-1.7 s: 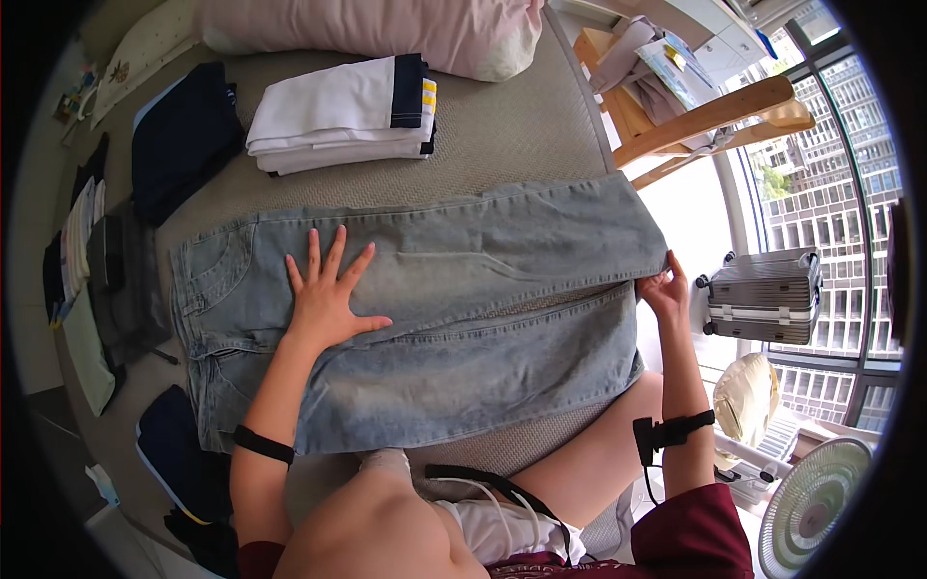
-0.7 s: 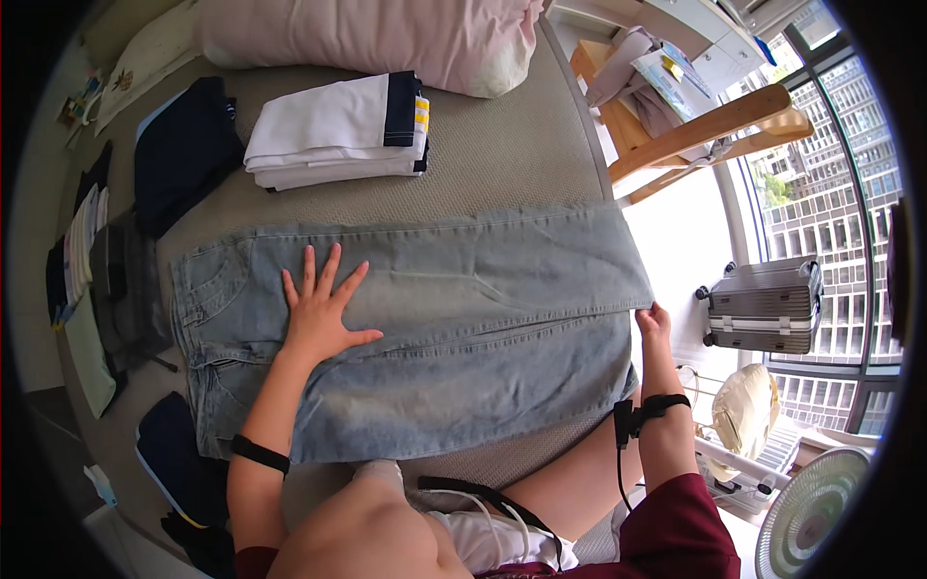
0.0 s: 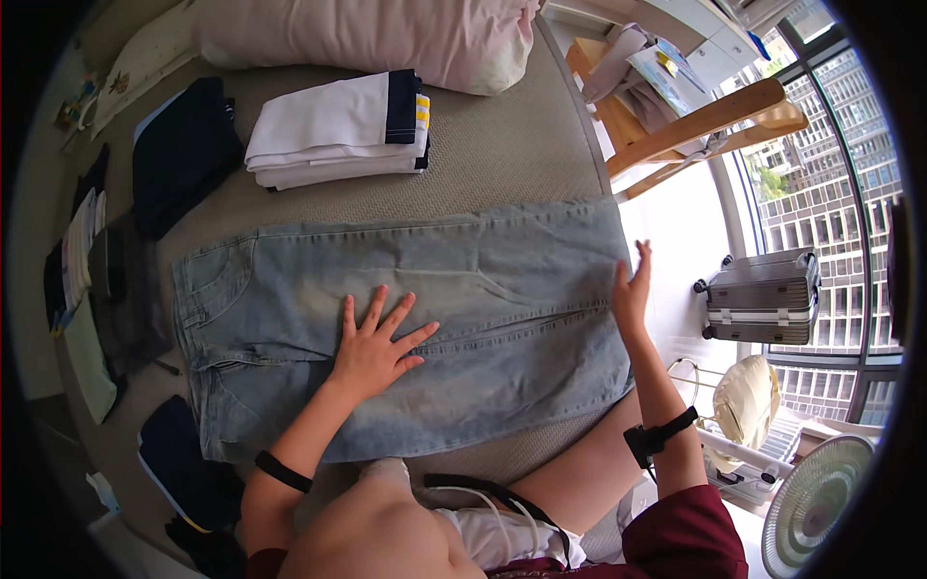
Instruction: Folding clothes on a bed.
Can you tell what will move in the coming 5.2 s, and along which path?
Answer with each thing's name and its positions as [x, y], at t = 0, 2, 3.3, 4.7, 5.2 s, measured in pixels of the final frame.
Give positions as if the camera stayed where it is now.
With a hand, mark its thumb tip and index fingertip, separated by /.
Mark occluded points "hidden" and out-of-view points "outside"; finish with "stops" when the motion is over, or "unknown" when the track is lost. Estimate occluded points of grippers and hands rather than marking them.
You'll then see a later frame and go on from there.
light blue jeans: [427, 327] [413, 327] [389, 326] [383, 314] [381, 324]
left hand: [420, 360]/[433, 328] [313, 247]/[293, 210] [256, 281]/[253, 248] [236, 290]/[215, 264] [324, 340]/[304, 295]
right hand: [621, 261]/[638, 242] [605, 190]/[625, 175] [434, 307]/[462, 248] [556, 258]/[560, 226] [427, 354]/[410, 318]

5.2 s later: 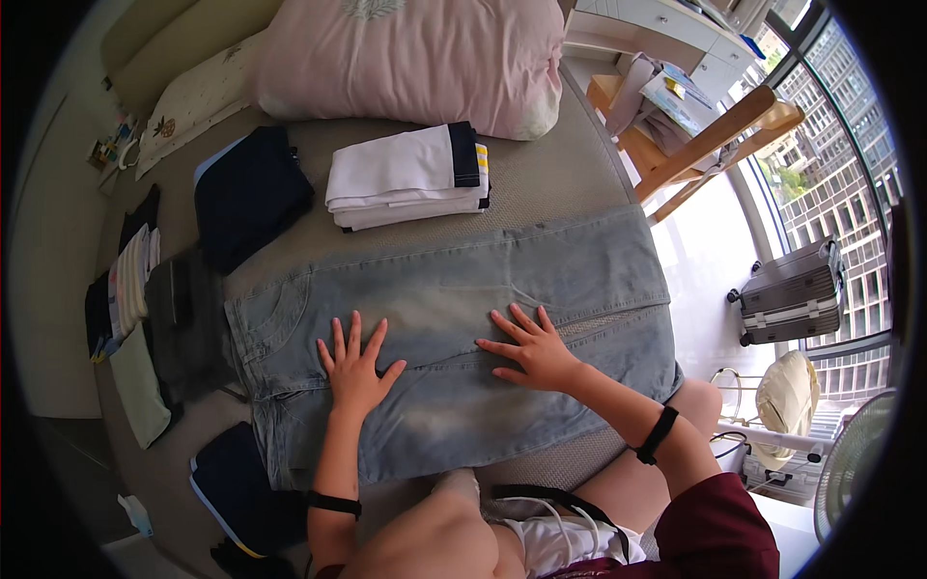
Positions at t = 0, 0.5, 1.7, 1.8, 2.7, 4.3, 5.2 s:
left hand: [401, 365]/[382, 324] [466, 342]/[456, 303] [495, 309]/[468, 245] [499, 314]/[469, 246] [452, 354]/[420, 307] [348, 476]/[347, 471] [441, 396]/[443, 384]
right hand: [499, 372]/[482, 340] [514, 316]/[506, 287] [499, 292]/[501, 241] [501, 301]/[503, 237] [592, 369]/[599, 343] [647, 417]/[646, 420] [617, 354]/[611, 345]

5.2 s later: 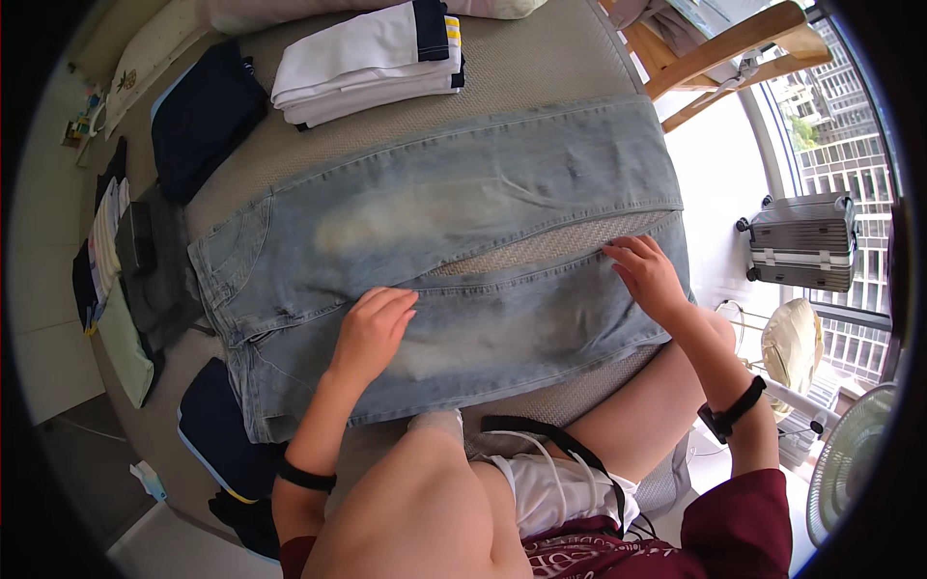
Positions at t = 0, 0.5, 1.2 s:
left hand: [409, 310]/[411, 295] [415, 305]/[415, 295] [410, 315]/[409, 315]
right hand: [620, 265]/[613, 253] [617, 259]/[613, 248] [643, 267]/[644, 265]

